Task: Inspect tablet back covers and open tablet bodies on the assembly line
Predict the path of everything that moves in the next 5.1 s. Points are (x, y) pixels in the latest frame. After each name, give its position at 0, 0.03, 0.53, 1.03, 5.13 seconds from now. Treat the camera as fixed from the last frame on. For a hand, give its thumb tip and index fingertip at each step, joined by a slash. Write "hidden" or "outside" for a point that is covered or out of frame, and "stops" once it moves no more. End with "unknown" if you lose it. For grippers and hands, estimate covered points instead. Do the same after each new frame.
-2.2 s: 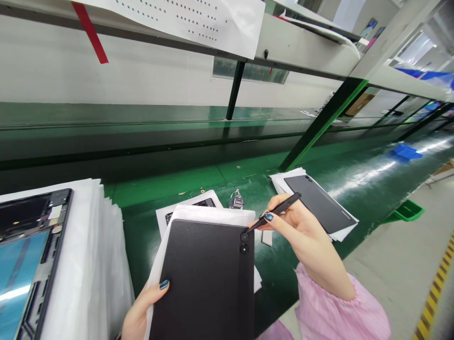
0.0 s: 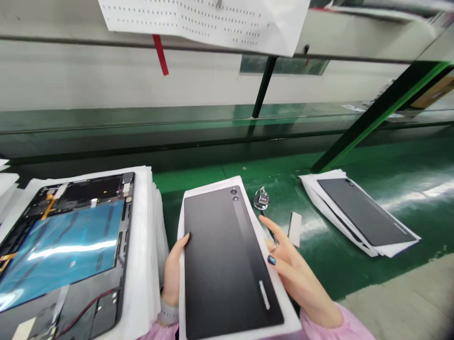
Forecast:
black tablet back cover with white foam sheet: (226, 257) (227, 257) (225, 247) (227, 255) hidden
left hand: (193, 237)/(202, 235) (192, 236)/(202, 234) (190, 234)/(205, 229) (201, 261)/(209, 241) unknown
right hand: (270, 253)/(260, 219) (267, 250)/(259, 222) (251, 231)/(251, 236) (247, 261)/(238, 238) (304, 269)/(299, 271)

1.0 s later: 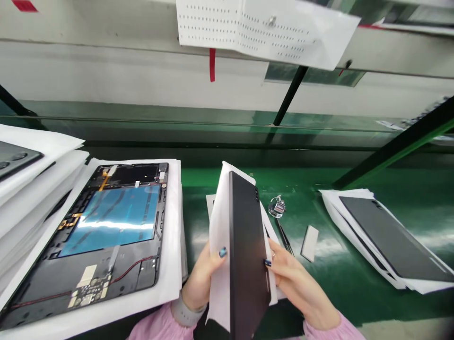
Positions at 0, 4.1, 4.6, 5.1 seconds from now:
right hand: (264, 261)/(255, 238) (325, 278)/(319, 279) (297, 274)/(273, 249) (268, 299)/(247, 294)

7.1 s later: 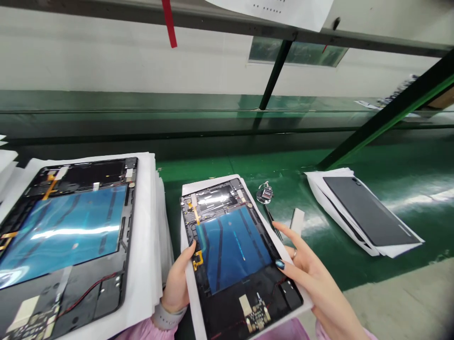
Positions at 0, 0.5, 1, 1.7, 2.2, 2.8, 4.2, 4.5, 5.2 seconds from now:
black tablet back cover with white foam sheet: (234, 253) (241, 262) (241, 265) (245, 268) (250, 272) (252, 277) (240, 246) (235, 237) (237, 235)
left hand: (200, 244)/(196, 242) (200, 248)/(207, 249) (199, 237)/(217, 239) (200, 243)/(217, 241) (203, 247)/(217, 251) (199, 252)/(209, 250) (198, 233)/(193, 213) (196, 229)/(193, 210) (201, 229)/(201, 209)
right hand: (275, 254)/(271, 224) (274, 251)/(264, 236) (276, 255)/(262, 236) (272, 258)/(262, 250) (281, 266)/(274, 253) (288, 275)/(283, 272) (263, 230)/(255, 228) (255, 221)/(251, 226) (269, 199)/(269, 185)

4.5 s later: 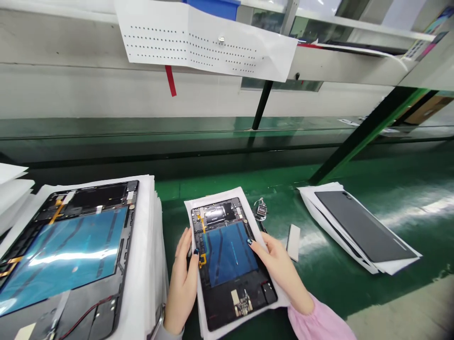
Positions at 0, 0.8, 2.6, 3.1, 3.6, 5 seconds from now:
black tablet back cover with white foam sheet: (230, 257) (233, 254) (265, 218) stops
black tablet back cover with white foam sheet: (360, 225) (360, 225) hidden hidden (224, 253) (233, 266)
left hand: (192, 250)/(189, 230) (197, 249)/(197, 229) (234, 286)/(247, 278) unknown
right hand: (249, 240)/(246, 246) (263, 217)/(263, 203) unknown

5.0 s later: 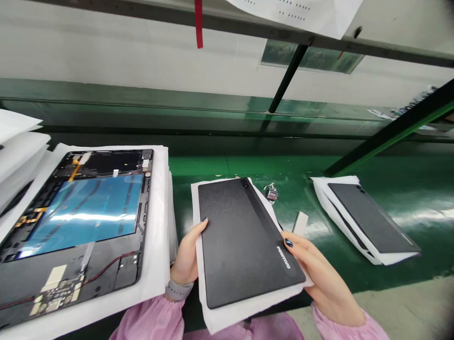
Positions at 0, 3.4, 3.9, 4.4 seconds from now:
black tablet back cover with white foam sheet: (245, 241) (272, 264) (258, 253) (249, 245)
right hand: (280, 240)/(275, 236) (352, 310)/(298, 257) (310, 255)/(316, 238) (295, 281)/(281, 257)

